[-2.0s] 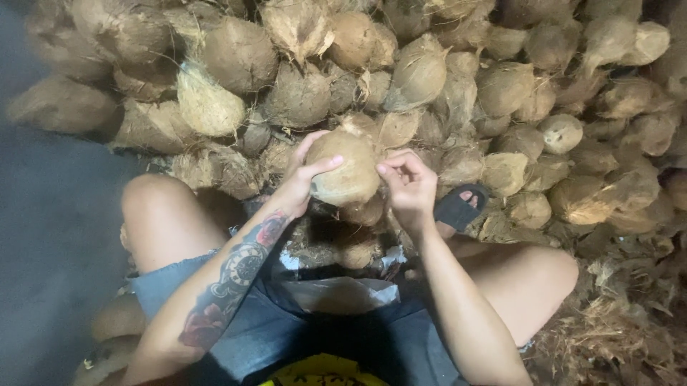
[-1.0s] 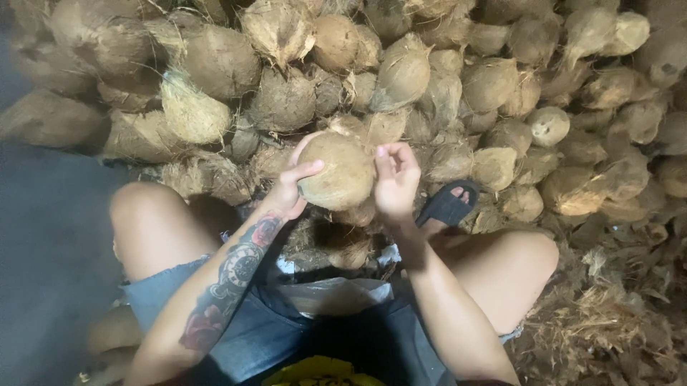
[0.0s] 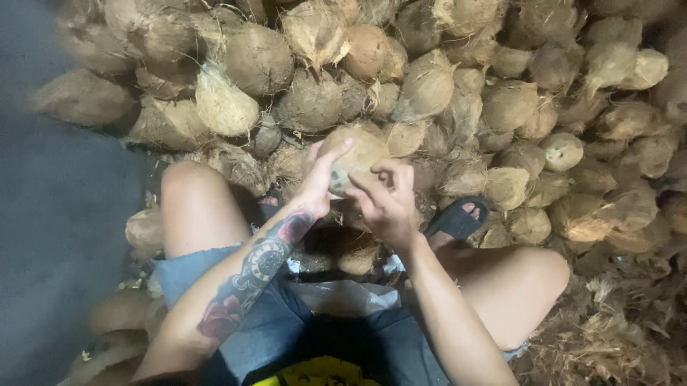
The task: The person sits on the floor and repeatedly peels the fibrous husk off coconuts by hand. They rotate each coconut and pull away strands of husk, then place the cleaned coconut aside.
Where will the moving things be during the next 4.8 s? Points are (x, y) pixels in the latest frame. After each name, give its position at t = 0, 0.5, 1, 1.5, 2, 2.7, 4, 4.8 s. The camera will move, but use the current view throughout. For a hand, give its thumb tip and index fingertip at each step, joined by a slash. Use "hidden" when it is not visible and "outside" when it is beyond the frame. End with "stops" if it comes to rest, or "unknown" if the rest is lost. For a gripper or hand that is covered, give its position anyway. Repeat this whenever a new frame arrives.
round light-brown coconut: (355, 159) (354, 160) (355, 165) (368, 175) (367, 175) (372, 180) (375, 187) (377, 166)
left hand: (356, 140)/(339, 139) (350, 136)/(334, 142) (350, 140)/(334, 146) (372, 155)/(368, 136) (372, 159)/(362, 139) (376, 166)/(367, 144) (378, 176)/(381, 145) (339, 152)/(366, 150)
right hand: (350, 188)/(354, 177) (343, 187)/(356, 167) (407, 151)/(397, 152) (409, 169)/(393, 140) (386, 169)/(387, 174) (418, 156)/(415, 162) (414, 152)/(381, 155) (418, 138)/(398, 127)

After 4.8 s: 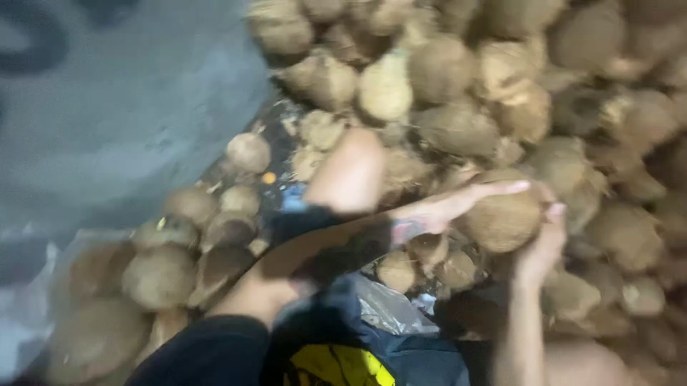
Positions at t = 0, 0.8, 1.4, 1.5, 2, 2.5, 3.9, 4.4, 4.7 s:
round light-brown coconut: (502, 210) (398, 146) (415, 177) (418, 181) (421, 180) hidden hidden hidden hidden
brown coconut with fibrous husk: hidden hidden hidden hidden hidden hidden (447, 269) (439, 270) (482, 255)
left hand: (525, 183)/(517, 192) (371, 94)/(382, 124) (415, 152)/(412, 157) (425, 150)/(424, 159) (428, 151)/(419, 157) (405, 136)/(411, 157) (420, 150)/(414, 170) (446, 171)/(442, 181) (475, 201)/(472, 196)
right hand: (558, 207)/(538, 187) (388, 128)/(422, 126) (417, 163)/(440, 174) (419, 170)/(440, 177) (426, 190)/(439, 178) (426, 181)/(422, 181) (438, 269)/(463, 265) (436, 274)/(453, 260) (464, 272)/(492, 241)

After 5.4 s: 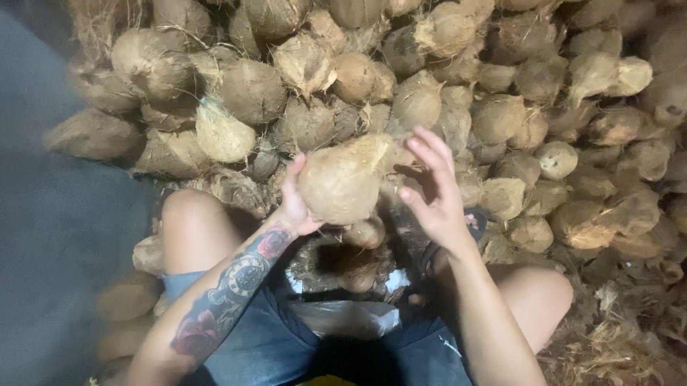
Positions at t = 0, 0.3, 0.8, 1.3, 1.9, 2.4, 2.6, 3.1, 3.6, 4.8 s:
brown coconut with fibrous husk: (341, 182) (349, 188) (356, 188) (347, 179) (354, 174) (349, 182) (353, 183) (364, 193) (354, 180) (353, 194)
left hand: (299, 145)/(349, 147) (327, 146)/(355, 161) (369, 203)/(360, 149) (338, 161)/(341, 139) (324, 144)/(354, 139) (331, 137)/(363, 138) (346, 153)/(352, 154) (376, 200)/(370, 149) (337, 162)/(361, 155) (351, 184)/(352, 153)
right hand: (399, 188)/(411, 141) (372, 173)/(376, 156) (399, 139)/(400, 147) (373, 157)/(393, 136) (445, 131)/(442, 131) (378, 159)/(379, 130) (382, 163)/(389, 167) (403, 147)/(404, 150) (378, 158)/(397, 142) (371, 169)/(357, 159)

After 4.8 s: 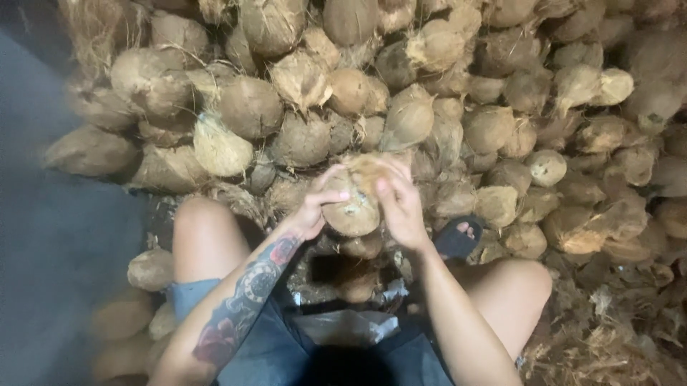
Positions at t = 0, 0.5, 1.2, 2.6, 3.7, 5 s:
tuft of coconut husk: (372, 172) (408, 159) (451, 149) (375, 186) (384, 184) hidden
left hand: (350, 191)/(349, 161) (359, 200)/(363, 171) (319, 183)/(348, 166) (342, 166)/(337, 188) (343, 166)/(339, 175) (329, 190)/(347, 172)
right hand: (370, 176)/(355, 167) (436, 155)/(411, 165) (442, 163)/(434, 159) (338, 208)/(351, 185) (372, 187)/(373, 191) (376, 202)/(371, 186)

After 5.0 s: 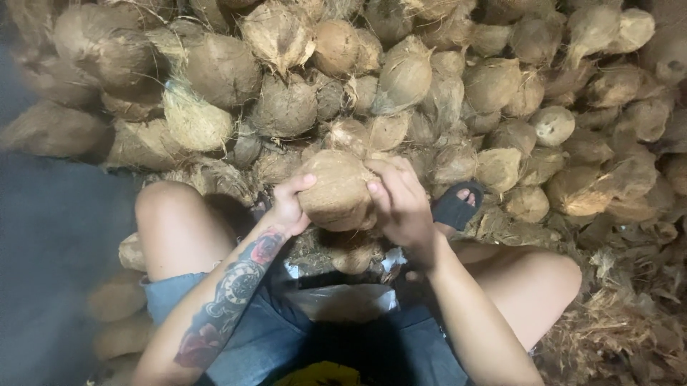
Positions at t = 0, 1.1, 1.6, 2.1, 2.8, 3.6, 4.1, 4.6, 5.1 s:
brown coconut with fibrous husk: (337, 190) (324, 191) (327, 176) (362, 172) (359, 168) (313, 162) (317, 164) (324, 168) (341, 185)
tuft of coconut husk: hidden hidden (401, 152) (664, 215) hidden hidden hidden hidden hidden
left hand: (319, 170)/(340, 148) (312, 192)/(330, 147) (302, 161)/(317, 137) (340, 154)/(361, 140) (341, 151)/(360, 139) (304, 149)/(297, 122) (313, 168)/(308, 124) (314, 171)/(315, 130) (354, 218)/(347, 146)
right hand: (370, 182)/(364, 164) (350, 184)/(362, 188) (396, 160)/(396, 141) (639, 223)/(669, 201) (640, 300)/outside (340, 163)/(345, 157) (373, 140)/(366, 145) (357, 184)/(369, 179) (367, 174)/(375, 163)

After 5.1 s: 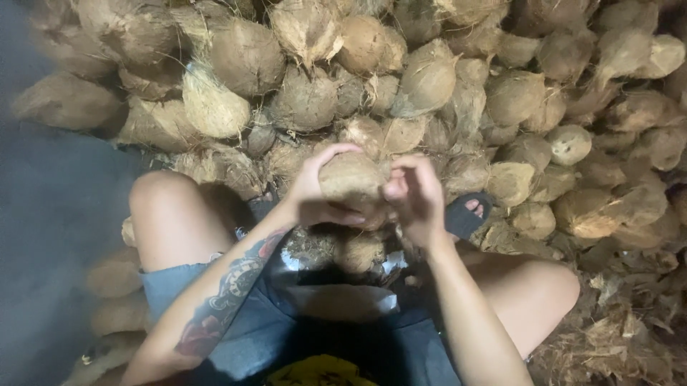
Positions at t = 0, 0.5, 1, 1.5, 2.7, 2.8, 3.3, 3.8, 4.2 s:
brown coconut with fibrous husk: (353, 189) (349, 188) (339, 187) (335, 193) (194, 197) (214, 189) (263, 182) (263, 179) (255, 195)
left hand: (363, 224)/(362, 149) (359, 233)/(355, 138) (345, 227)/(341, 139) (342, 224)/(341, 152) (231, 205)/(194, 170) (244, 187)/(216, 168) (283, 183)/(279, 161) (283, 185)/(270, 155) (273, 183)/(253, 166)
right hand: (381, 180)/(389, 169) (371, 166)/(382, 155) (360, 172)/(369, 158) (365, 156)/(358, 153) (234, 163)/(241, 167) (276, 176)/(287, 170) (299, 181)/(306, 182) (302, 181)/(306, 186) (295, 180)/(300, 186)

